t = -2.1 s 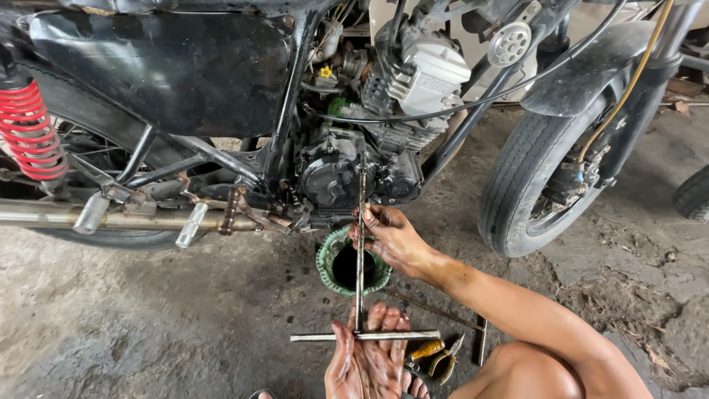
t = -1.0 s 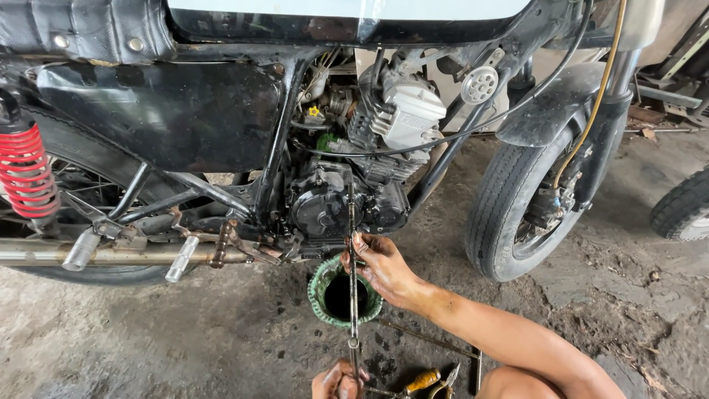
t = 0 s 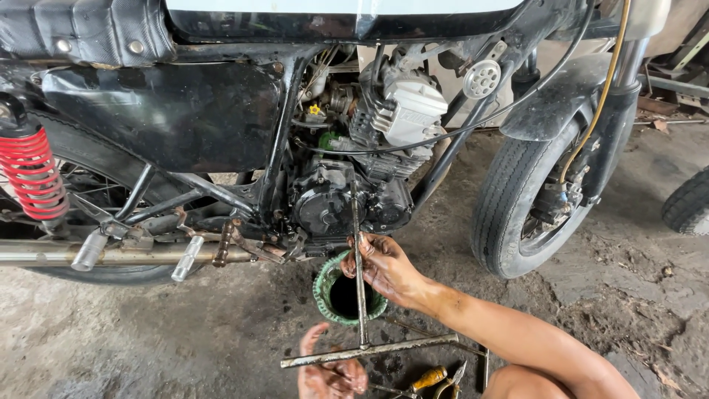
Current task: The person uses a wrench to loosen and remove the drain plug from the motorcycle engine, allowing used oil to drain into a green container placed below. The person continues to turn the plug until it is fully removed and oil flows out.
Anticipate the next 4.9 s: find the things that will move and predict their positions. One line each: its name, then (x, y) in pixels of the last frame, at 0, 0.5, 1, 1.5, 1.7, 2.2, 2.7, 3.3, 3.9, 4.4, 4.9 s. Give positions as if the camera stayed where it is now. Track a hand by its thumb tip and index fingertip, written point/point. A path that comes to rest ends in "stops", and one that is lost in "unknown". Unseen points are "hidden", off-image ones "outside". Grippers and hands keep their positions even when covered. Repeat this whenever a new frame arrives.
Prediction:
metal T-handle socket wrench: (360, 283) (357, 280) (357, 282) (356, 286) (357, 286) (359, 285) (357, 285) (355, 288) (356, 287) (362, 295) (346, 292)
left hand: (307, 356)/(327, 324) (316, 365)/(330, 364) (358, 359)/(367, 338) (326, 362)/(333, 360) (325, 361)/(330, 361) (333, 360)/(346, 350) (400, 371)/(407, 363) (441, 391)/(438, 356) (303, 358)/(316, 337) (375, 382)/(364, 370) (363, 379)/(375, 396)
right hand: (359, 246)/(354, 255) (357, 244)/(346, 247) (356, 251)/(352, 256) (354, 250)/(350, 258) (355, 249)/(340, 245) (356, 256)/(352, 261) (355, 254)/(346, 254) (355, 254)/(343, 255) (351, 253)/(342, 253) (355, 251)/(341, 254) (348, 264)/(334, 263)

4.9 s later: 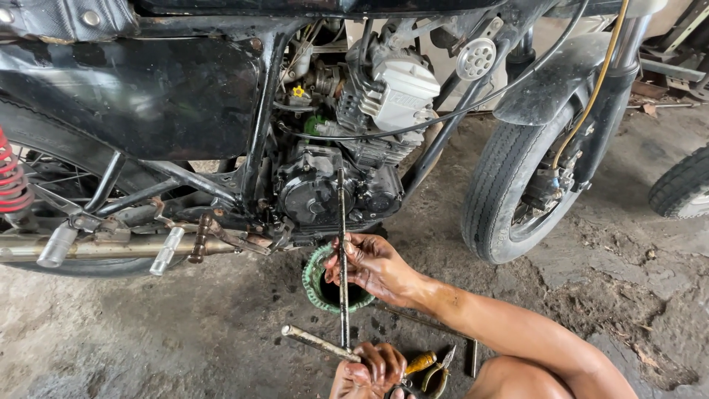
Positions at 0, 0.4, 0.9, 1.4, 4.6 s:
metal T-handle socket wrench: (343, 277) (351, 277) (354, 273) (348, 272) (360, 275)
left hand: (361, 363)/(374, 378) (346, 359)/(323, 327) (338, 356)/(320, 343) (382, 360)/(393, 343) (367, 373)/(363, 347)
right hand: (345, 249)/(331, 249) (349, 249)/(340, 250) (352, 239)/(343, 249) (349, 247)/(341, 247) (355, 236)/(351, 246)

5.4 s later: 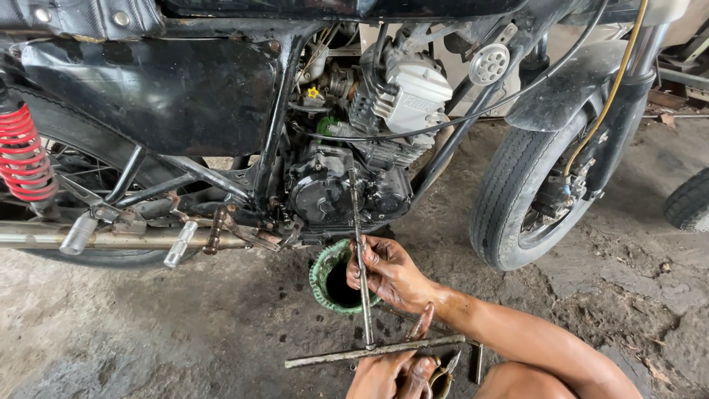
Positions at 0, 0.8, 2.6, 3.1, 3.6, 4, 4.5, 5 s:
left hand: (429, 357)/(434, 314) (367, 355)/(337, 297) (391, 398)/(355, 301) (336, 375)/(329, 333) (441, 398)/(422, 325) (409, 397)/(389, 324) (357, 385)/(328, 315) outside/(422, 328)
right hand: (361, 254)/(353, 256) (370, 240)/(359, 247) (361, 242)/(353, 242) (365, 237)/(355, 239) (364, 235)/(354, 239) (361, 237)/(351, 239) (365, 234)/(356, 239) (365, 232)/(356, 236)

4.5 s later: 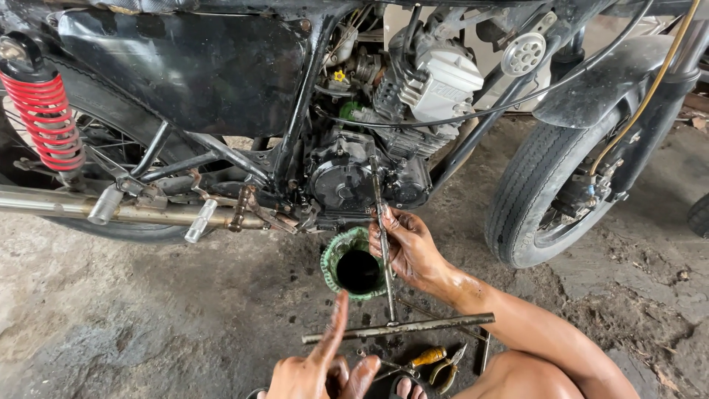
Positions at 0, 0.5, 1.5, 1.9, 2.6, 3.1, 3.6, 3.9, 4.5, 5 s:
metal T-handle socket wrench: (385, 256) (389, 259) (386, 263) (389, 264) (389, 263) (397, 262) (405, 257) (427, 242) (429, 240) (423, 244)
left hand: (369, 360)/(343, 292) (443, 388)/(435, 311) (385, 359)/(342, 287) (421, 398)/(417, 339) (383, 374)/(349, 306) (448, 369)/(435, 286) (447, 337)/(473, 320) (463, 321)/(482, 319) (455, 309)/(468, 307) (453, 321)/(489, 307)
right hand: (382, 216)/(374, 221) (382, 214)/(374, 218) (381, 215)/(372, 218) (384, 212)/(374, 217) (383, 211)/(374, 213) (386, 208)/(375, 210) (392, 206)/(387, 214) (417, 217)/(425, 238) (419, 220)/(422, 240) (407, 227)/(413, 240)

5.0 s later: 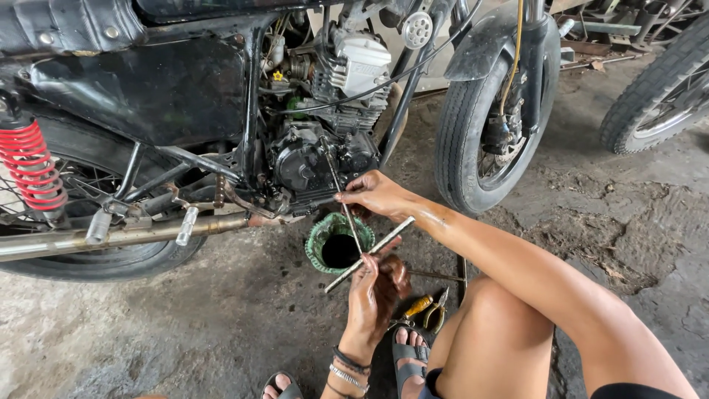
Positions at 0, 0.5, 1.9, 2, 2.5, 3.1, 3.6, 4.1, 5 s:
metal T-handle socket wrench: (345, 206) (351, 209) (358, 224) (357, 226) (349, 237) (352, 247) (355, 245) stops
left hand: (373, 256)/(405, 241) (287, 218)/(304, 213) (381, 268)/(372, 277) (373, 276)/(378, 273) (368, 271)/(367, 268) (360, 279)/(366, 274) (364, 279)/(372, 282) (371, 280)/(379, 277) (372, 276)/(381, 278)
right hand: (333, 198)/(342, 208) (341, 198)/(343, 209) (348, 218)/(366, 227) (349, 219)/(357, 231) (340, 222)/(341, 231) (350, 239)/(348, 238) (348, 237)/(348, 242) (349, 234)/(340, 242) (350, 233)/(339, 232)

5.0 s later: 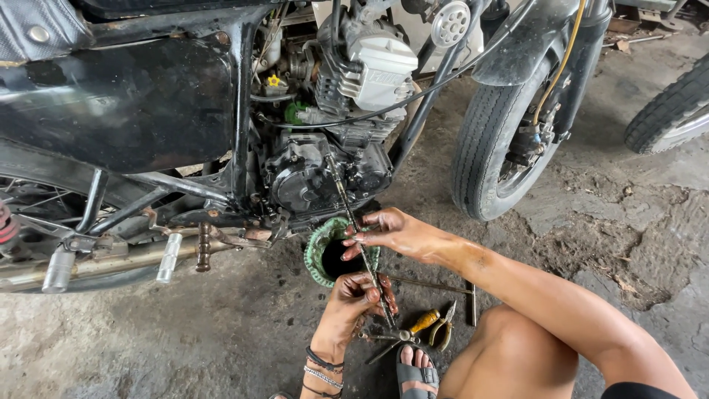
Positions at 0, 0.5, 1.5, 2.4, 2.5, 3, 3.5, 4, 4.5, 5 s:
metal T-handle socket wrench: (364, 256) (362, 256) (366, 256) (352, 262) (350, 263) (353, 261) (355, 262) (355, 260) (351, 265) (365, 259)
left hand: (379, 294)/(388, 292) (384, 295)/(380, 291) (385, 302)/(388, 291) (370, 318)/(366, 307) (366, 316)/(366, 308) (368, 318)/(367, 304) (369, 316)/(376, 303) (364, 306)/(378, 300) (361, 300)/(366, 306) (396, 311)/(392, 307)
right hand: (354, 243)/(340, 239) (351, 252)/(356, 233) (350, 246)/(341, 255) (342, 241)/(331, 250) (341, 243)/(335, 251) (342, 239)/(330, 245) (343, 239)/(337, 240) (337, 242)/(333, 247) (336, 232)/(325, 241) (339, 233)/(329, 248)

